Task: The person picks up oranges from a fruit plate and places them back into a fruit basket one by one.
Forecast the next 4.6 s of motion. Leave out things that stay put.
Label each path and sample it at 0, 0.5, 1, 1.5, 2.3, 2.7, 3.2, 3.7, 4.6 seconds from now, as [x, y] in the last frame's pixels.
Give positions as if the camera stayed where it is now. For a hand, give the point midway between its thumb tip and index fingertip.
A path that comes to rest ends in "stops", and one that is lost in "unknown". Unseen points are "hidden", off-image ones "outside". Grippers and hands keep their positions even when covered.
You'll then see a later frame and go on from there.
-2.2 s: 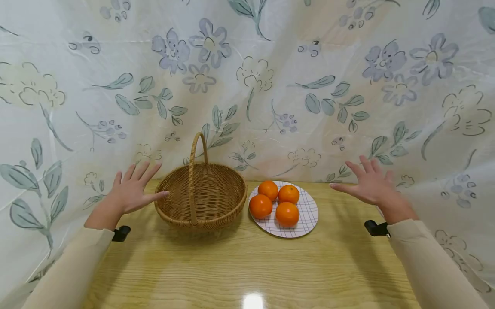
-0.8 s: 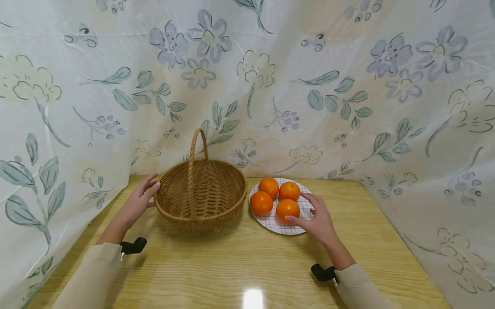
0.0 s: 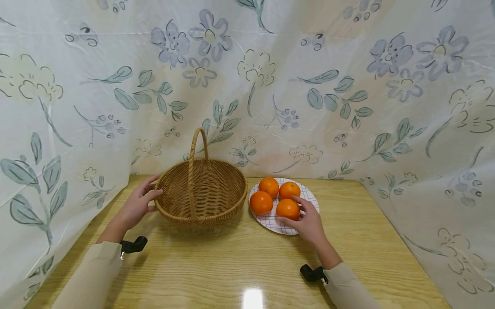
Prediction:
orange: [288, 211] [288, 211] [288, 209] [285, 204] [261, 188] [247, 180] [231, 172] [217, 167] [199, 170]
right hand: [287, 208] [286, 208] [287, 206] [285, 202] [263, 185] [249, 175] [235, 167] [220, 162] [196, 168]

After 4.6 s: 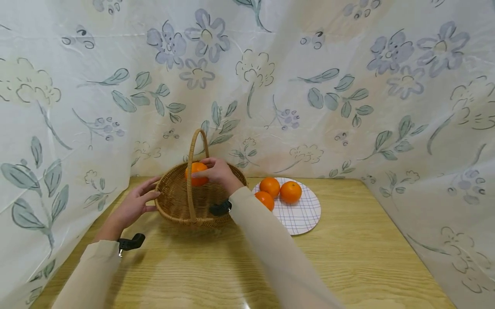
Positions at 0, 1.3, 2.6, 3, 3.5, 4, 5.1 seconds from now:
orange: [197, 174] [197, 206] stops
right hand: [196, 170] [193, 172] [272, 167] [294, 175] [294, 190] [291, 190] [290, 185]

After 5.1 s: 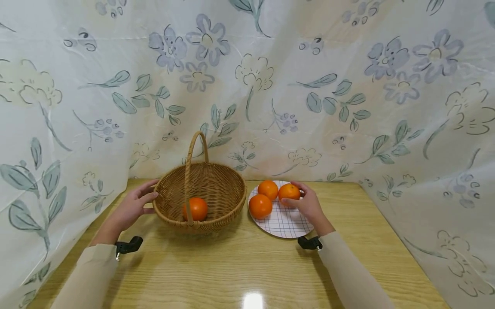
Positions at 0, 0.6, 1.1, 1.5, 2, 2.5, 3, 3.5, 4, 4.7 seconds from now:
orange: [289, 195] [290, 194] [287, 192] [279, 189] [265, 184] [252, 179] [234, 173] [221, 170] [210, 168] [202, 177]
right hand: [288, 190] [288, 189] [285, 188] [278, 186] [264, 180] [251, 175] [233, 170] [219, 167] [208, 164] [200, 174]

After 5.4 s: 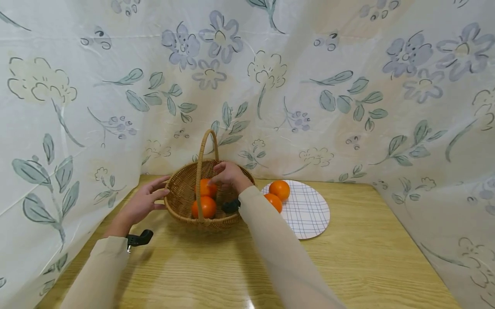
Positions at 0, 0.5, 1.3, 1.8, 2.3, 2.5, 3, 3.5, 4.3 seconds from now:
right hand: [211, 177] [215, 172] [246, 167] [276, 175] [287, 185] [287, 186] [282, 186] [279, 185] [288, 183]

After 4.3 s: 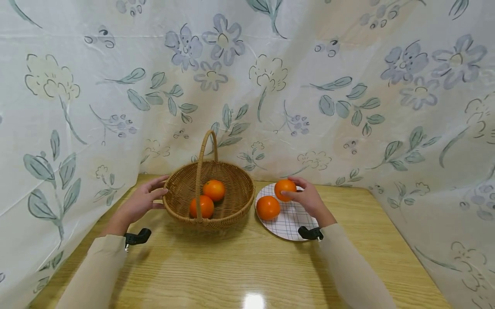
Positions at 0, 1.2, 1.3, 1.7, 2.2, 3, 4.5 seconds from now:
orange: [285, 190] [272, 190] [268, 189] [259, 182] [242, 176] [215, 171] [198, 194]
right hand: [286, 186] [274, 185] [271, 184] [260, 177] [243, 171] [215, 166] [195, 175]

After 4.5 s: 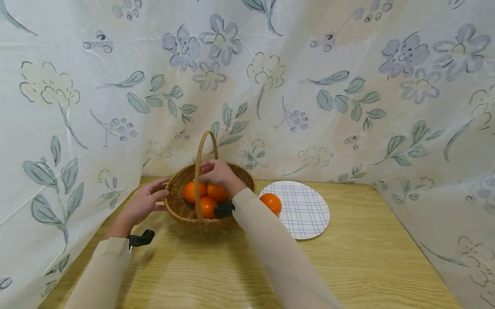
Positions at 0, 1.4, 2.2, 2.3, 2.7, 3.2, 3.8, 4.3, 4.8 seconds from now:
right hand: [199, 174] [274, 187] [270, 197] [270, 197] [271, 197] [269, 197] [271, 194] stops

